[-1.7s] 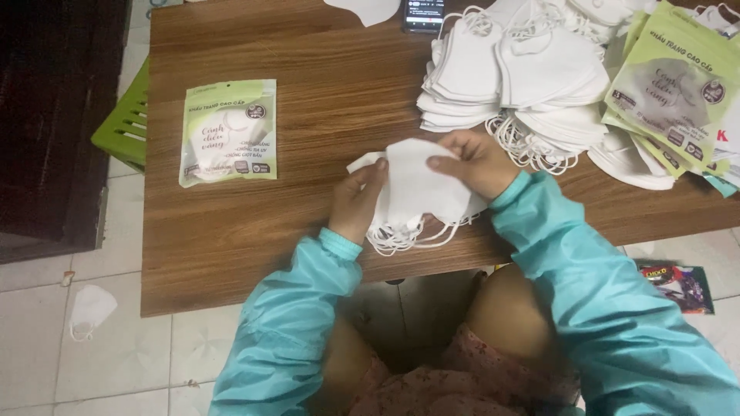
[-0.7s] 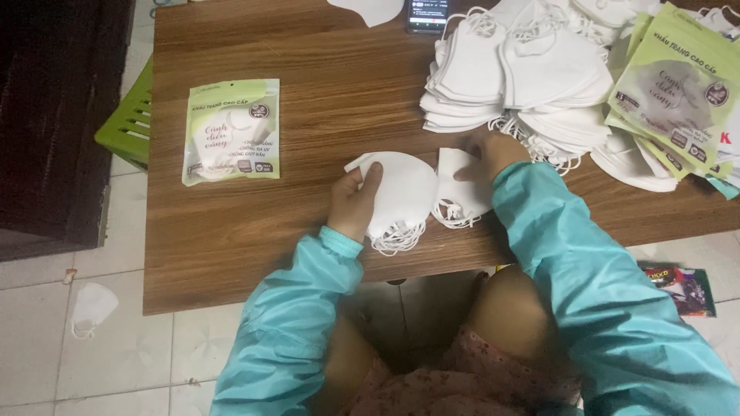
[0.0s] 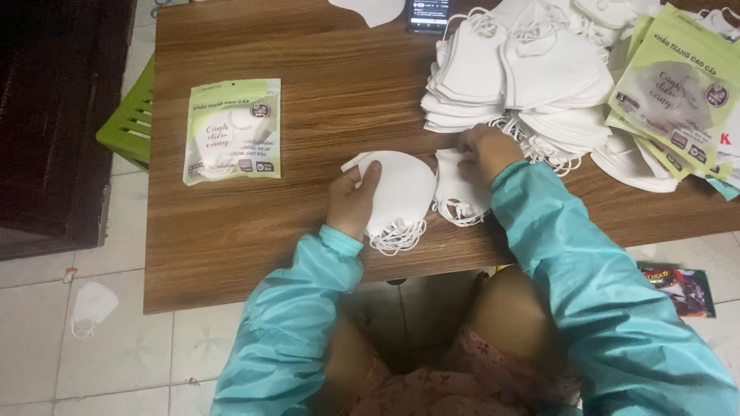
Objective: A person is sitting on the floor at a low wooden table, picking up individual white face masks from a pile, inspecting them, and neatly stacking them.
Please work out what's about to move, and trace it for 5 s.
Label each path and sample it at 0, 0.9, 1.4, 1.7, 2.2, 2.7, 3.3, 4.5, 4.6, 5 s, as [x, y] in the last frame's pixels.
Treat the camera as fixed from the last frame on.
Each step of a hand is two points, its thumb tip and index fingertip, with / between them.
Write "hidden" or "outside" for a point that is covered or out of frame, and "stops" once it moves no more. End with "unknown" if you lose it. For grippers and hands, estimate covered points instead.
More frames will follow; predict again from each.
stack of white face masks: [395, 192] [398, 193] [393, 200] [395, 202] [404, 207] [405, 199] [403, 202] [394, 185] stops
white face mask: [461, 179] [481, 175] [424, 199] [421, 204] [418, 210] [409, 196] [406, 200] [396, 180] stops
white face mask: hidden hidden hidden hidden hidden [462, 181] [461, 181] [471, 135] [478, 132] [500, 135]
left hand: [373, 165]/[377, 170] [377, 162]/[380, 167] [388, 168]/[393, 173] [394, 172]/[398, 174] [398, 174]/[406, 180] [383, 168]/[395, 176] [383, 169]/[380, 173] [353, 158]/[364, 160] stops
right hand: [464, 168]/[462, 151] [473, 143]/[474, 129] [432, 175]/[431, 162] [423, 182]/[422, 169] [416, 186]/[416, 174] [458, 172]/[464, 148] [464, 169]/[465, 150] [500, 108]/[498, 110] [510, 103]/[505, 106] [521, 101]/[513, 107]

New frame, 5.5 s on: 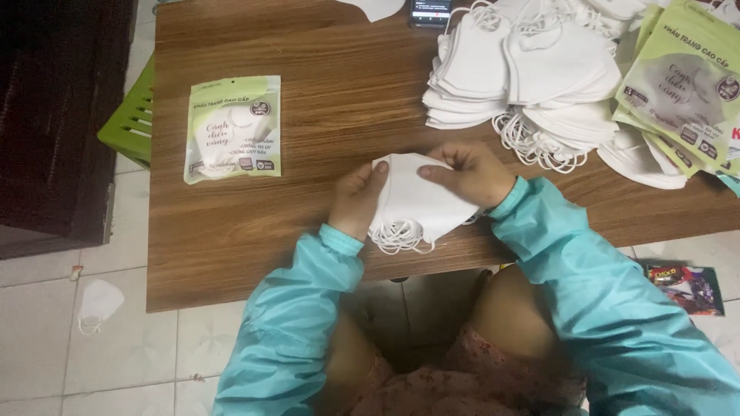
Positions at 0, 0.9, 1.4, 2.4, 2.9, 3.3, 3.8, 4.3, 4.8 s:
white face mask: [421, 195] [416, 205] [399, 184] stops
left hand: [381, 165]/[392, 171] [395, 169]/[404, 181] [366, 158]/[375, 160] stops
right hand: [425, 175]/[424, 171] [414, 185]/[414, 179] [444, 157]/[447, 142] [472, 157]/[469, 147] [476, 152]/[472, 143] [474, 166]/[473, 150] [469, 167]/[465, 148] [472, 168]/[471, 153] [469, 165]/[470, 153]

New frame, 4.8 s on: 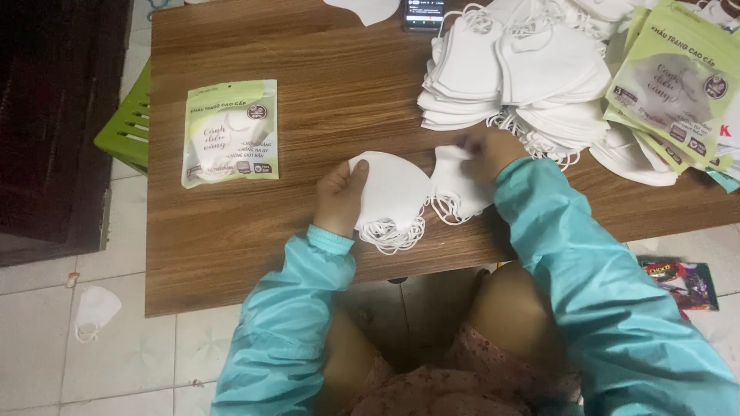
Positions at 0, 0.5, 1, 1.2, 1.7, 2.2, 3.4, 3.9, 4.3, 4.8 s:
stack of white face masks: [390, 190] [381, 193] [398, 200] [401, 201] [404, 203] [381, 181] [392, 194] [401, 200] [396, 194] [382, 184]
white face mask: [459, 179] [427, 179] [407, 199] [408, 200] [407, 200] [384, 177] hidden hidden hidden hidden
white face mask: hidden hidden hidden hidden hidden [461, 182] [414, 192] [407, 198] [400, 190] [384, 180]
white face mask: hidden hidden hidden hidden hidden hidden [448, 139] [448, 139] [448, 139] [449, 157]
left hand: [360, 164]/[367, 164] [368, 167]/[374, 168] [367, 165]/[382, 170] [371, 166]/[384, 172] [375, 169]/[385, 172] [339, 157]/[345, 152] [366, 164]/[373, 163] [375, 164]/[385, 168] [371, 166]/[378, 164] [342, 159]/[348, 153]
right hand: [466, 168]/[466, 156] [434, 164]/[435, 155] [409, 184]/[411, 179] [406, 186]/[408, 181] [406, 185]/[407, 181] [471, 172]/[473, 155] [422, 172]/[423, 164] [412, 177]/[411, 174] [416, 162]/[415, 155] [462, 162]/[468, 140]

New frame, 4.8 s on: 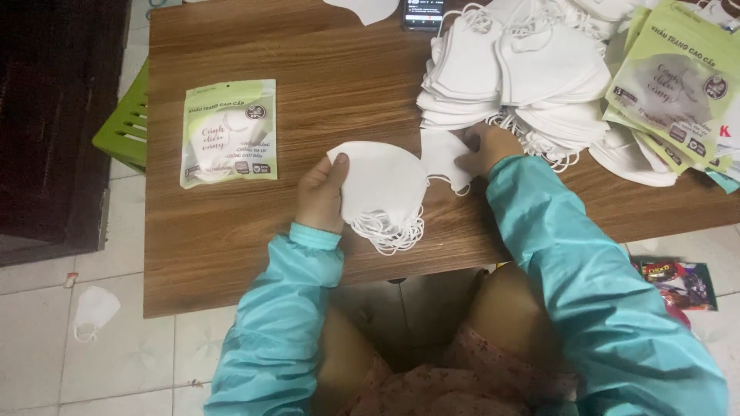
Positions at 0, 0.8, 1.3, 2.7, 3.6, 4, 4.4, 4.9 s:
stack of white face masks: [380, 184] [379, 184] [386, 185] [322, 151] [361, 176] [383, 185] stops
small pile of white face masks: [393, 233] [393, 233] [393, 233] [386, 206] [461, 174] [462, 182] stops
white face mask: [447, 156] [438, 135] [397, 169] hidden hidden hidden hidden hidden
left hand: [341, 158]/[346, 153] [344, 158]/[347, 156] [351, 156]/[356, 152] [283, 147]/[278, 138] [336, 160]/[333, 145] [364, 168]/[366, 154] stops
right hand: [461, 161]/[467, 139] [451, 135]/[457, 97] [413, 173]/[413, 137] [397, 197]/[391, 180] [460, 182]/[474, 176] [469, 168]/[480, 128] [468, 167]/[474, 128] [464, 143]/[465, 133]

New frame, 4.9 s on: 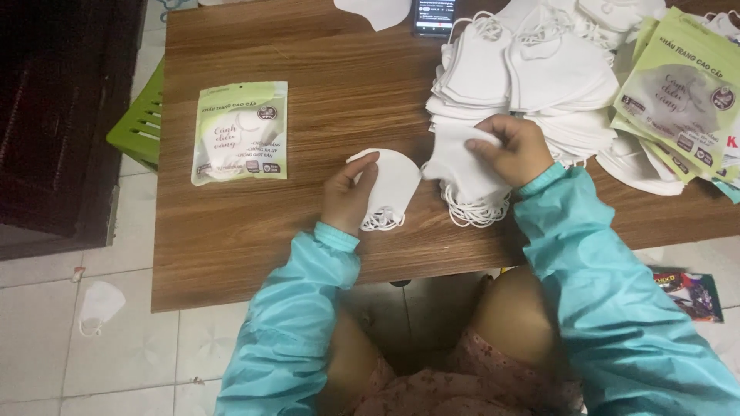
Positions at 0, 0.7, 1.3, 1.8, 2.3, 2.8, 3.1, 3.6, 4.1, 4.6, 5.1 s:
stack of white face masks: [388, 186] [405, 205] [402, 198] [402, 197] [388, 190] [403, 200] [405, 200] [408, 199] [409, 199] [402, 195] [400, 194]
white face mask: [465, 159] [413, 203] [404, 194] [404, 193] [390, 185] hidden hidden hidden hidden hidden hidden
white face mask: hidden hidden [468, 164] [470, 160] [443, 186] [419, 199] [418, 199] [410, 195] [411, 196] [404, 192] [402, 191]
left hand: [375, 168]/[376, 156] [393, 177]/[397, 179] [377, 171]/[382, 173] [378, 167]/[379, 170] [369, 166]/[377, 167] [382, 169]/[392, 172] [388, 171]/[397, 175] [383, 172]/[390, 172] [380, 171]/[388, 173] [375, 168]/[381, 169] [374, 169]/[380, 170]
right hand: [472, 146]/[473, 136] [416, 189]/[415, 179] [475, 172]/[482, 133] [482, 142]/[481, 131] [454, 158]/[453, 151] [426, 172]/[425, 168] [423, 173]/[424, 169] [468, 156]/[468, 139] [477, 173]/[477, 140] [479, 141]/[476, 131] [482, 140]/[475, 131]

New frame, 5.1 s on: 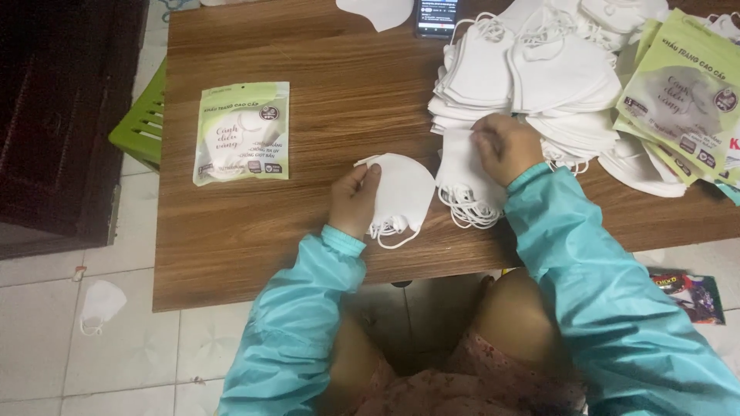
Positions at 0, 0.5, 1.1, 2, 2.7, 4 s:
white face mask: [466, 159] [435, 196] [421, 205] [412, 195] [408, 195] hidden
white face mask: hidden hidden hidden hidden [464, 170] [433, 191]
left hand: [374, 169]/[380, 170] [383, 172]/[385, 172] [391, 174]/[397, 175] [380, 170]/[385, 171] stops
right hand: [481, 140]/[475, 131] [439, 166]/[434, 157] [423, 178]/[418, 172] [447, 161]/[441, 152] [470, 176]/[473, 141] [439, 168]/[443, 158]

